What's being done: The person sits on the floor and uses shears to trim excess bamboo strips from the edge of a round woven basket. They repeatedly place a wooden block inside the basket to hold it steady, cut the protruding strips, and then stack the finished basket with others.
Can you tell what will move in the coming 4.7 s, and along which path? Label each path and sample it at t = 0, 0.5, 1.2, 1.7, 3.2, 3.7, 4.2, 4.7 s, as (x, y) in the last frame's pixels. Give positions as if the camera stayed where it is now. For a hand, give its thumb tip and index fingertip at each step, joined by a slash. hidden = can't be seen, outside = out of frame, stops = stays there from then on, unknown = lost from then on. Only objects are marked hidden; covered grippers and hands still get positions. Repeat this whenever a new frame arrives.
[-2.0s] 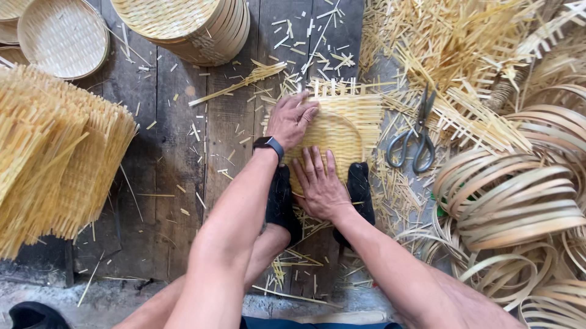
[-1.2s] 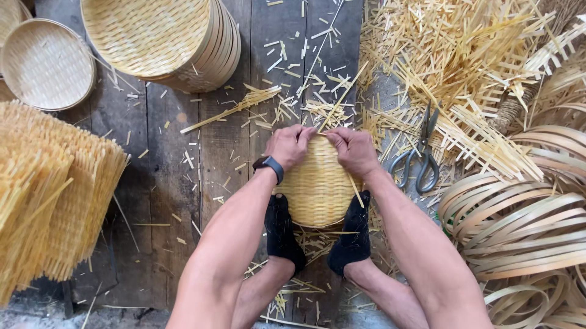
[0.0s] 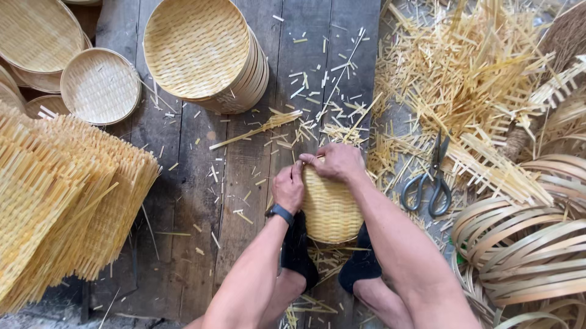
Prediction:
round woven bamboo basket: (331, 201) (335, 203) (331, 201) (352, 220) (333, 208) (345, 209) (350, 213) (354, 210)
round wooden block with base: hidden hidden hidden (352, 214) (338, 205) (348, 208) (354, 212) (356, 211)
large metal shears: (432, 175) (432, 175) (432, 175) (432, 175) (413, 224) (402, 215) (394, 201) (397, 195)
left hand: (298, 163)/(298, 170) (300, 164)/(299, 163) (310, 169)/(290, 150) (329, 247)/(346, 241) (354, 226)/(335, 182) (370, 225)/(347, 186) (366, 234)/(365, 194) (361, 231)/(348, 186)
right hand: (300, 159)/(317, 156) (299, 159)/(308, 152) (350, 160)/(352, 151) (419, 224)/(428, 215) (403, 237)/(412, 239) (410, 220)/(420, 220) (398, 210)/(421, 205) (412, 210)/(424, 200)

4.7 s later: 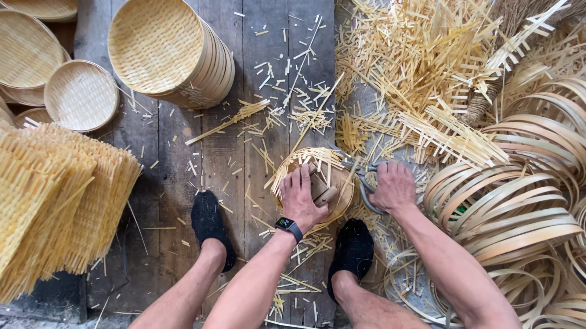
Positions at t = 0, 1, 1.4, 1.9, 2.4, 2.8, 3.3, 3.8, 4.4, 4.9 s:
round woven bamboo basket: (314, 186) (307, 186) (306, 189) (303, 192) (303, 192) (301, 193) (303, 192) (305, 194) (312, 199) (313, 202)
round wooden block with base: (317, 187) (310, 185) (310, 188) (305, 192) (305, 192) (304, 192) (303, 192) (308, 194) (311, 202) (314, 205)
large metal shears: (363, 174) (375, 176) (360, 174) (362, 177) (365, 180) (360, 176) (360, 170) (371, 163) (386, 151) (386, 151)
left hand: (324, 207)/(306, 164) (324, 207)/(310, 160) (309, 203)/(301, 161) (308, 211)/(308, 170) (313, 215)/(322, 184) (322, 210)/(309, 170) (318, 214)/(319, 174) (316, 206)/(319, 173) (318, 161)/(311, 162) (282, 189)/(277, 185)
right hand: (377, 186)/(387, 174) (386, 175)/(390, 172) (366, 175)/(381, 171) (378, 179)/(385, 172) (376, 175)/(384, 171) (376, 174)/(382, 175) (371, 181)/(390, 175) (377, 175)/(392, 177) (338, 178)/(341, 179) (347, 203)/(345, 203)

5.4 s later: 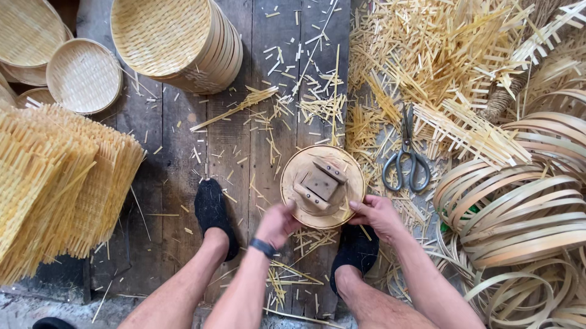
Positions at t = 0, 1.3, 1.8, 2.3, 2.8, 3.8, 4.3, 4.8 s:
round woven bamboo basket: (322, 186) (324, 175) (290, 172) (288, 131) (114, 11) (87, 35) stops
round wooden block with base: (320, 185) (339, 185) (391, 187) (380, 190) (373, 191) (311, 202) (318, 181) hidden
square woven bamboo mat: hidden hidden hidden outside outside outside (40, 215) (305, 190)
left hand: (290, 201)/(294, 202) (311, 178)/(306, 158) (258, 154)/(251, 150) (281, 175)/(295, 164) (170, 67)/(176, 58) (14, 231)/outside (113, 232)/(114, 231) (301, 214)/(299, 196)
right hand: (352, 202)/(349, 203) (340, 194)/(356, 177) (415, 205)/(399, 179) (408, 207)/(393, 182) (402, 205)/(391, 182) (362, 198)/(345, 194) (361, 195)/(365, 190) (356, 189)/(362, 183)

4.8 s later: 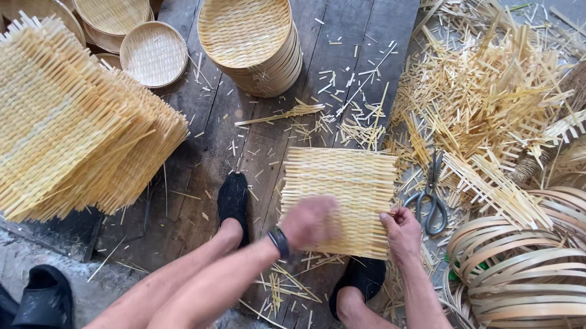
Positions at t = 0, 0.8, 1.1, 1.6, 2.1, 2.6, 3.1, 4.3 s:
round woven bamboo basket: (244, 27) outside outside stops
square woven bamboo mat: (339, 201) (346, 194) (349, 193) (350, 196) (357, 190) (361, 200) stops
thin bamboo hoop: hidden hidden hidden hidden hidden outside outside (429, 323)
tall stack of woven baskets: (253, 46) (254, 3) (265, 16) stops
left hand: (333, 222)/(335, 204) (271, 64)/(277, 62) (302, 148)/(275, 137) (308, 189)/(305, 179) (314, 181)/(300, 160) (303, 165)/(291, 151) (441, 220)/(453, 200) (381, 184)/(369, 230)
right hand: (382, 213)/(388, 209) (392, 210)/(396, 205) (383, 203)/(389, 201) (384, 206)/(389, 204) (476, 230)/(488, 228) outside outside (400, 233)/(400, 228)

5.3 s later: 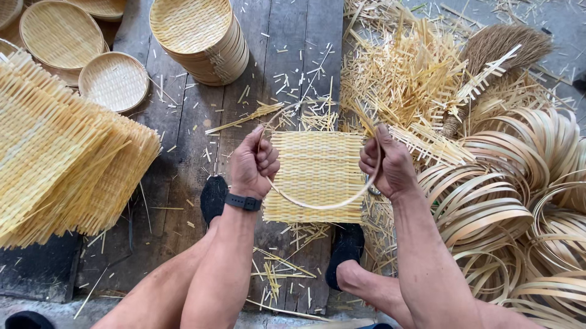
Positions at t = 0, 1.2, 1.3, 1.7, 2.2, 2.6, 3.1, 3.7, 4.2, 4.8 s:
square woven bamboo mat: (314, 177) (314, 177) (314, 177) (314, 177) (324, 168) (325, 169) (320, 169) (315, 177) (314, 181) (314, 171)
thin bamboo hoop: (319, 154) (311, 178) (312, 177) (314, 183) (321, 177) (324, 174) (317, 173) (315, 178) (314, 182) (314, 171)
left hand: (254, 126)/(258, 146) (275, 176)/(271, 170) (276, 175)/(271, 170) (281, 179)/(274, 174) (320, 140)/(322, 139) (320, 138)/(319, 138) (316, 134)/(316, 134) (320, 136)/(312, 146) (313, 136)/(309, 147) (318, 148)/(308, 142)
right hand: (384, 129)/(376, 151) (349, 175)/(353, 171) (349, 175)/(353, 171) (351, 181)/(355, 178) (295, 208)/(308, 177) (298, 209)/(300, 179) (298, 196)/(298, 173) (328, 140)/(326, 146) (338, 145)/(335, 163) (378, 145)/(382, 157)

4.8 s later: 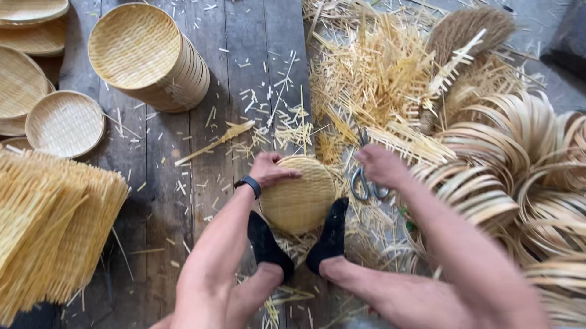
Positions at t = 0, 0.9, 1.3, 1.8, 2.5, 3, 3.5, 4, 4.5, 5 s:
large metal shears: (366, 172) (363, 179) (354, 174) (343, 205) (331, 195) (335, 190) (339, 187) (338, 184) (331, 182) (327, 181)
square woven bamboo mat: (298, 194) (289, 194) (283, 200) (283, 198) (287, 197) (292, 199) (290, 197) (293, 198) (295, 201) (289, 199)
thin bamboo hoop: (298, 194) (286, 197) (279, 201) (280, 197) (286, 198) (292, 200) (290, 198) (293, 198) (295, 201) (288, 199)
left hand: (298, 170)/(288, 164) (294, 209)/(279, 175) (279, 213)/(295, 185) (299, 209)/(264, 177) (306, 203)/(267, 180) (306, 213)/(282, 176) (312, 215)/(283, 174) (307, 222)/(296, 178) (295, 232)/(307, 186) (309, 211)/(291, 181)
right hand: (359, 158)/(365, 169) (357, 200)/(358, 196) (342, 196)/(346, 196) (334, 221)/(347, 222) (338, 201)/(352, 198) (349, 193)/(355, 189) (352, 186)/(358, 189) (350, 188)/(358, 184) (343, 187)/(352, 178) (342, 187)/(349, 181)

